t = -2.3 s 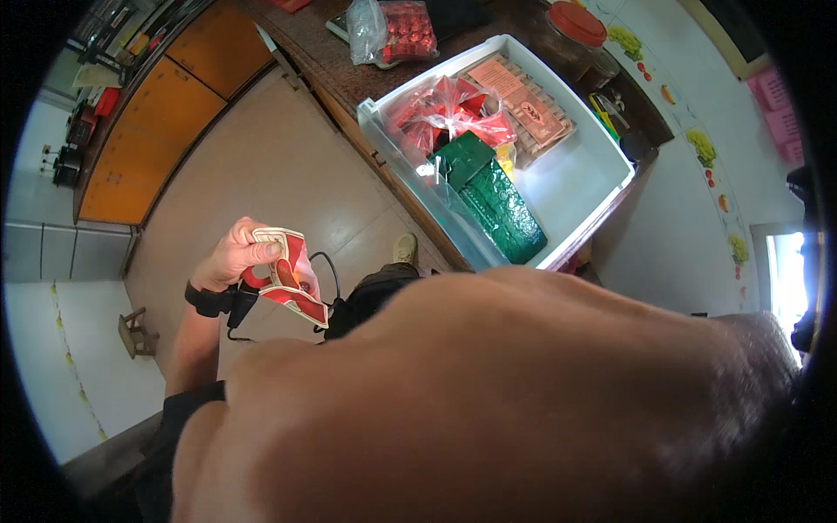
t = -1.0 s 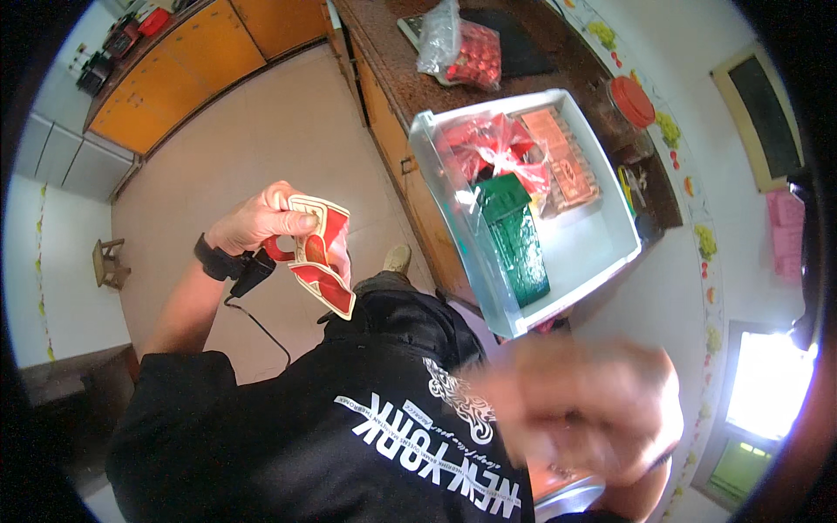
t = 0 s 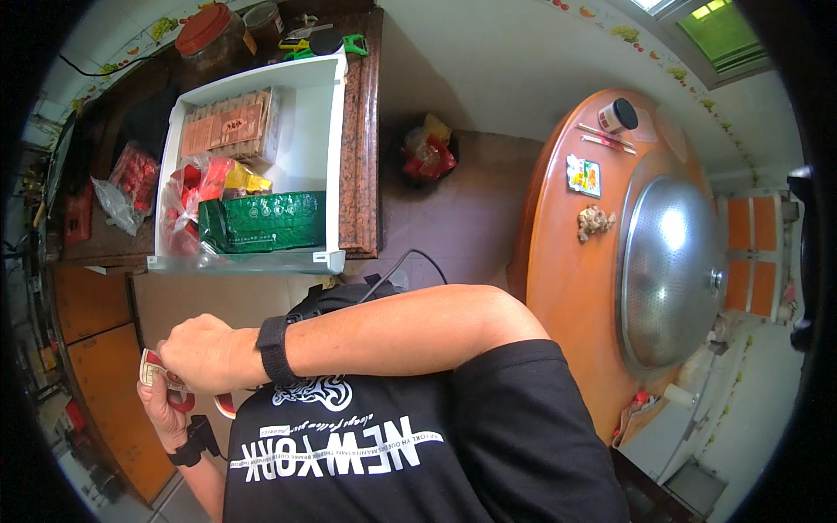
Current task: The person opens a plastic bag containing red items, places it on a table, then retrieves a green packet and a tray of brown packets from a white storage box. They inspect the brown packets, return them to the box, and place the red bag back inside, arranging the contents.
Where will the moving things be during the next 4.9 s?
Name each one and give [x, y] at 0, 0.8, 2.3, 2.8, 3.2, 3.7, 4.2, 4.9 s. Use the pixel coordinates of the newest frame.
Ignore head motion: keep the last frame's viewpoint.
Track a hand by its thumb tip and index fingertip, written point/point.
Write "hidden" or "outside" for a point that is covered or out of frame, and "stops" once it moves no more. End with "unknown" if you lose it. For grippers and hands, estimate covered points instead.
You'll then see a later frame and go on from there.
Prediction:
torn red and cream packet: [160, 377] [183, 376] [215, 368] [241, 375] [245, 374] [224, 350] [262, 325] [636, 178]
left hand: [155, 372]/[158, 354] [159, 374]/[178, 358] [173, 377]/[198, 378] [182, 390]/[208, 385] [184, 396]/[208, 382] [143, 386]/[165, 357] [182, 332]/[211, 300] [163, 328]/[186, 316]
right hand: [190, 383]/[194, 372] [216, 380]/[216, 371] [176, 438]/[163, 439] outside outside [241, 482]/[189, 451] [243, 332]/[239, 308] [635, 172]/[636, 172]

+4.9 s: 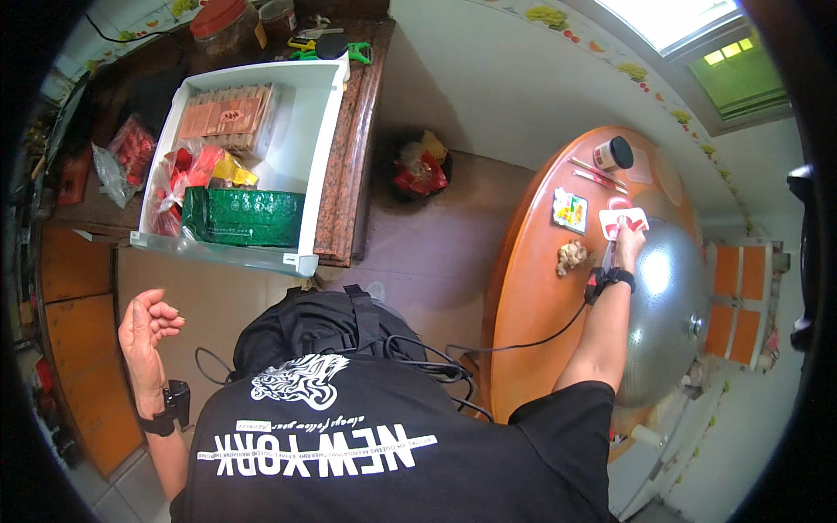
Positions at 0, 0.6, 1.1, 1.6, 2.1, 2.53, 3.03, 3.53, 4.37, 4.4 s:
torn red and cream packet: [623, 221] [599, 212] [594, 212] stops
clear zip bag of red items: [126, 158] [126, 158] [126, 158] [126, 158] [126, 158] [126, 158] [141, 157] [143, 156] [107, 145] [106, 142]
green foil packet: [245, 217] [245, 217] [245, 217] [245, 217] [245, 217] [248, 222] [262, 224] [265, 227] [268, 236] [268, 236]
left hand: [136, 301]/[159, 293] [150, 310]/[167, 309] [150, 291]/[165, 292] [125, 237]/[124, 231] [141, 225]/[135, 207] [125, 206]/[124, 193] [115, 167]/[109, 186] [127, 166]/[131, 173] [79, 174]/[89, 163] [75, 171]/[86, 159]
right hand: [623, 214]/[624, 214] [604, 207]/[601, 211] [603, 215]/[601, 226] [586, 131]/[582, 115] [240, 211]/[250, 167] [253, 235]/[264, 192] [276, 233]/[285, 197] [264, 245]/[272, 207] [176, 199]/[201, 167] [168, 190]/[197, 157]

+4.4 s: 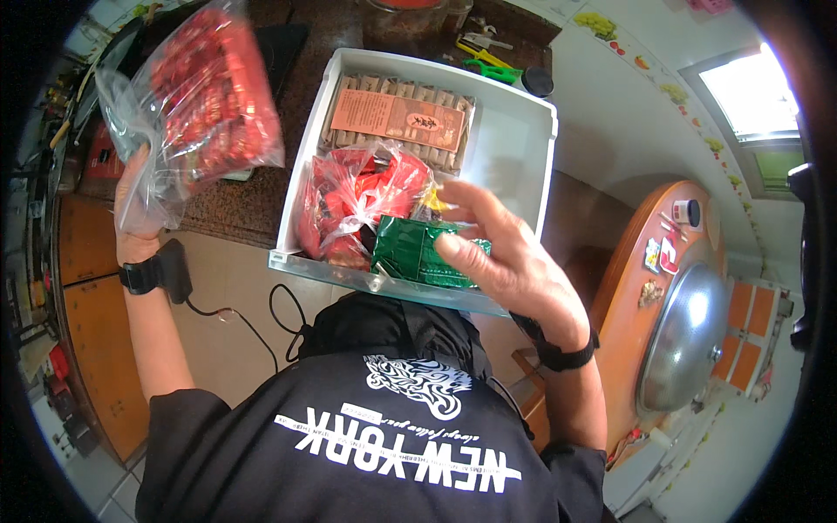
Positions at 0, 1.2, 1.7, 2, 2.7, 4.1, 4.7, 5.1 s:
clear zip bag of red items: [199, 111] [490, 156] [480, 180] [483, 179] [478, 179] stops
tray of brown packets: [399, 119] [399, 119] [399, 119] [399, 119] [399, 119] [399, 119] [399, 119] [379, 102]
left hand: [148, 152]/[167, 134] [476, 168]/[438, 157] [470, 174]/[445, 159] [466, 185]/[437, 160] [462, 189]/[434, 164] [468, 229]/[474, 191] [437, 189]/[432, 154] [426, 145]/[447, 118]
right hand: [445, 242]/[448, 193] [501, 193]/[522, 172] [470, 150]/[484, 112] [474, 156]/[490, 131] [457, 144]/[474, 118] [467, 162]/[483, 112] [464, 162]/[479, 94] [466, 163]/[473, 117]

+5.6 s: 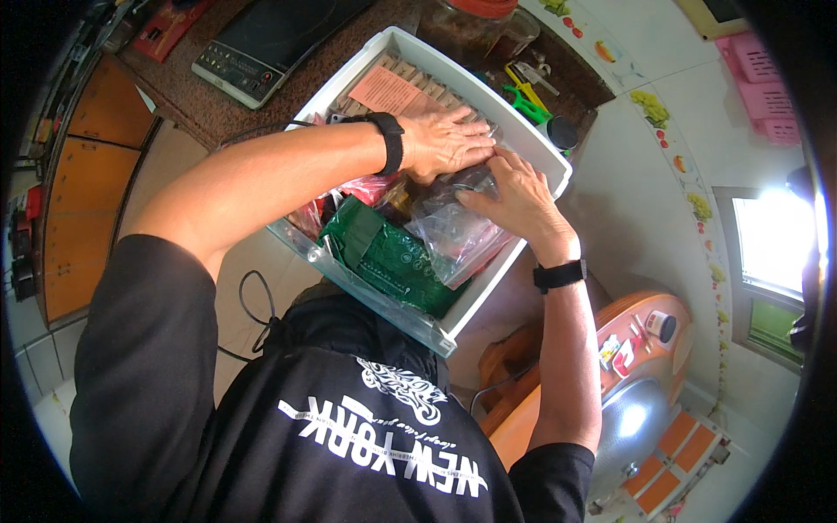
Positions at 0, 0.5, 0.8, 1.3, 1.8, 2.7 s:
tray of brown packets: [403, 99] [413, 102] [412, 98] [416, 96] [416, 97] [420, 108]
left hand: [431, 169]/[486, 148] [423, 176]/[479, 158] [424, 175]/[469, 161] [426, 170]/[469, 158] [429, 165]/[463, 151] [445, 250]/[495, 193]
right hand: [465, 195]/[491, 167] [468, 199]/[481, 179] [471, 209]/[482, 168] [469, 208]/[474, 183] [452, 202]/[478, 168] [478, 244]/[507, 179]

